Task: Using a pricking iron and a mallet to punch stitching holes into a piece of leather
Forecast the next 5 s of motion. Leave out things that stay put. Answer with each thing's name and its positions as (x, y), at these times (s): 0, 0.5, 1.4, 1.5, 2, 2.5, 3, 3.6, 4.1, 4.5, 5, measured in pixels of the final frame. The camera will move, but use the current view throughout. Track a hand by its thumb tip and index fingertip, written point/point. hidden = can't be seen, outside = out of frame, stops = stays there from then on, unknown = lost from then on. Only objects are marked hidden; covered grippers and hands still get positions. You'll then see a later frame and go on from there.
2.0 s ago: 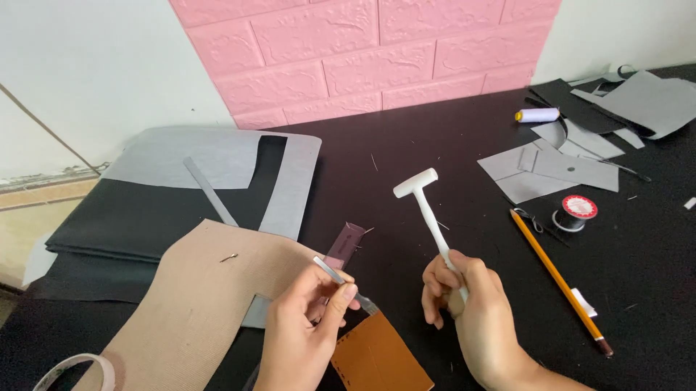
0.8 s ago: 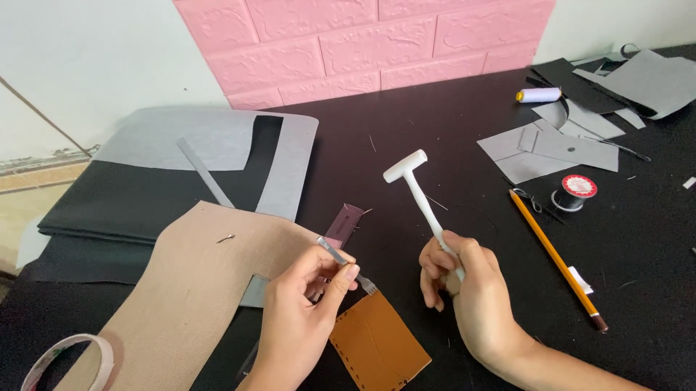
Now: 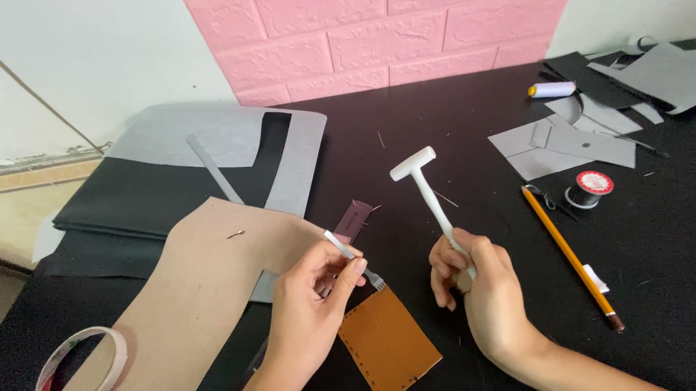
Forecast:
white mallet: (432, 202) (435, 202) (430, 205) (430, 206) (412, 215) (412, 218) (422, 146) (420, 205) (418, 232) (461, 171) (445, 191)
metal pricking iron: (355, 260) (363, 258) (373, 260) (375, 263) (373, 265) (372, 264) (376, 265) (378, 264) (378, 271) (380, 266) (382, 266)
left hand: (361, 263)/(363, 262) (371, 266)/(369, 266) (381, 271)/(378, 269) (382, 273)/(381, 270) (380, 274)/(377, 273) (380, 270)/(377, 271) (382, 276)/(377, 277) (385, 279)/(378, 274) (385, 278)/(379, 269) (386, 278)/(380, 275) (387, 281)/(380, 278)
right hand: (458, 236)/(466, 273) (461, 236)/(469, 273) (457, 238)/(466, 274) (457, 237)/(466, 273) (443, 242)/(454, 279) (439, 240)/(456, 283) (482, 176)/(531, 241) (466, 177)/(562, 222) (446, 189)/(540, 226) (469, 159)/(546, 206) (462, 167)/(540, 206)

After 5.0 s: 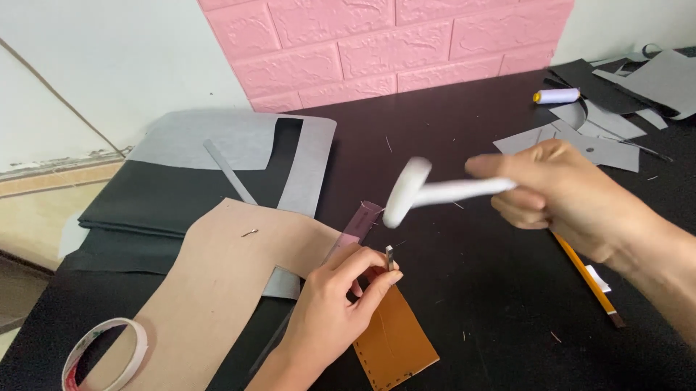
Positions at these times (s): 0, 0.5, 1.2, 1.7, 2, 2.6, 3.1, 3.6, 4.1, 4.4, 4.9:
white mallet: (451, 191) (444, 216) (453, 200) (432, 243) (453, 213) (461, 198) (454, 193) (443, 210) (439, 226) (431, 235) (443, 219)
right hand: (467, 169)/(540, 205) (463, 177)/(536, 212) (477, 159)/(556, 202) (453, 187)/(517, 223) (464, 169)/(535, 201) (459, 180)/(532, 207) (468, 174)/(533, 199) (457, 179)/(517, 209) (458, 184)/(516, 215) (443, 195)/(508, 224) (460, 180)/(530, 211)

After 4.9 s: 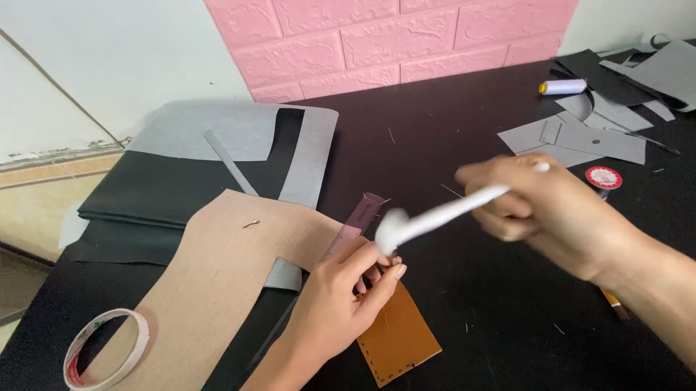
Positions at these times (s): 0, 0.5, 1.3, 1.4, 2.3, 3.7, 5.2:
white mallet: (449, 211) (455, 195) (446, 196) (454, 206) (448, 207) (448, 209) (427, 204)
metal pricking iron: (395, 261) (393, 259) (394, 258) (397, 263) (394, 262) (395, 263) (345, 254)
brown leather piece: (397, 333) (397, 333) (397, 333) (397, 333) (397, 333) (397, 333) (394, 311)
left hand: (401, 271)/(390, 276) (400, 272)/(391, 277) (401, 273)/(393, 275) (403, 273)/(394, 272) (400, 272)/(390, 275) (401, 272)/(393, 274) (359, 258)/(365, 250)
right hand: (467, 170)/(539, 202) (476, 162)/(548, 194) (468, 168)/(530, 196) (459, 175)/(524, 202) (459, 172)/(523, 197) (461, 177)/(531, 199) (443, 202)/(398, 209)

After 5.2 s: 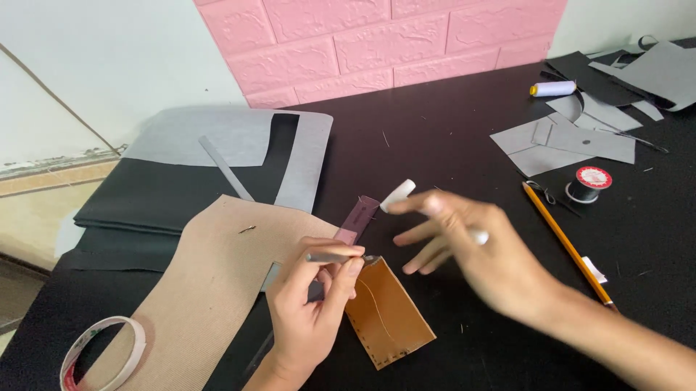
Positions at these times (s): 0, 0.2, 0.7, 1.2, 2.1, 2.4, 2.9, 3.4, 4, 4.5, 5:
white mallet: (419, 206) (413, 224) (400, 238) (399, 247) (425, 237) (437, 226) (443, 214) (444, 211) (445, 209) (460, 160) (468, 152)
metal pricking iron: (338, 257) (332, 259) (338, 265) (358, 277) (375, 270) (379, 276) (372, 269) (366, 282) (371, 273) (370, 292) (372, 279)
brown leather piece: (387, 313) (382, 303) (381, 305) (387, 310) (398, 350) (398, 350) (398, 350) (355, 343) (345, 335) (338, 345) (351, 347)
left hand: (352, 261)/(358, 253) (347, 262)/(352, 252) (351, 264)/(355, 254) (373, 274)/(372, 262) (384, 278)/(371, 289) (388, 288)/(371, 295) (386, 282)/(367, 294) (382, 296)/(378, 295) (385, 306)/(382, 290) (393, 303)/(399, 294) (389, 284)/(398, 292)
right hand: (434, 204)/(391, 211) (412, 240)/(383, 245) (399, 255)/(380, 267) (390, 266)/(377, 274) (434, 232)/(397, 246) (461, 221)/(405, 208) (464, 219)/(417, 209) (455, 217)/(425, 225) (450, 217)/(427, 226) (490, 199)/(452, 186) (505, 188)/(471, 170)

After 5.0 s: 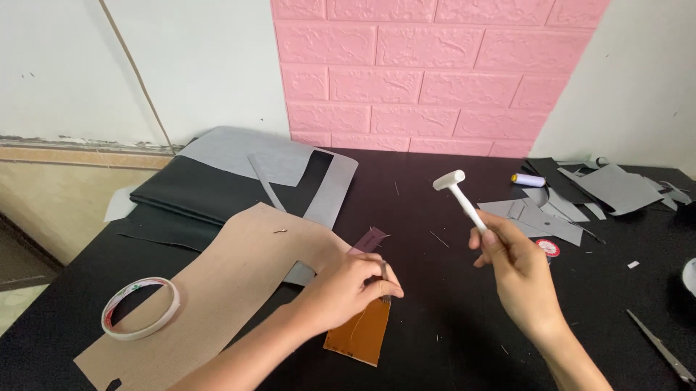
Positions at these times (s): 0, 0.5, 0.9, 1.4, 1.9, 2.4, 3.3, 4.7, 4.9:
white mallet: (465, 205) (434, 246) (447, 259) (433, 232) (482, 188) (431, 231) (458, 231) (424, 252) (430, 250)
metal pricking iron: (385, 280) (387, 279) (390, 276) (395, 273) (394, 276) (396, 281) (395, 277) (379, 256) (347, 235)
left hand: (398, 285)/(401, 294) (398, 283)/(403, 292) (400, 285)/(407, 290) (405, 284)/(406, 292) (404, 285)/(407, 291) (406, 286)/(409, 293) (404, 286)/(410, 295) (399, 264)/(407, 260) (369, 234)/(378, 246)
right hand: (487, 233)/(466, 218) (466, 250)/(449, 264) (473, 240)/(499, 282) (462, 216)/(486, 228) (476, 200)/(506, 219) (454, 207)/(487, 225) (475, 214)/(502, 245) (390, 303)/(440, 312) (391, 301)/(440, 311)

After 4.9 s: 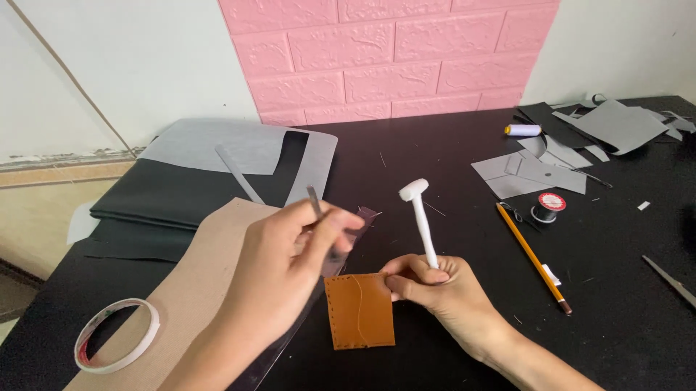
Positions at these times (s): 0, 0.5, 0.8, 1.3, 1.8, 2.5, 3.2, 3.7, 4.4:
white mallet: (423, 223) (431, 217) (440, 214) (432, 219) (433, 216) (434, 218) (421, 215) (464, 189) (474, 213)
metal pricking iron: (322, 223) (321, 260) (318, 262) (320, 273) (308, 263) (311, 266) (321, 293) (317, 244) (352, 250)
brown leather piece: (360, 311) (364, 310) (363, 304) (359, 316) (352, 306) (357, 310) (368, 337) stops
left hand: (346, 219)/(361, 230) (354, 277)/(340, 279) (353, 275)/(361, 280) (355, 284)/(304, 304) (346, 274)/(316, 302) (348, 279)/(356, 286) (349, 306)/(350, 317) (324, 244)/(346, 240) (351, 227)/(373, 232)
right hand: (387, 286)/(441, 290) (391, 282)/(445, 289) (397, 276)/(450, 285) (389, 280)/(450, 290) (394, 274)/(446, 290) (394, 280)/(447, 292) (402, 269)/(446, 279) (459, 216)/(488, 250) (465, 229)/(479, 267)

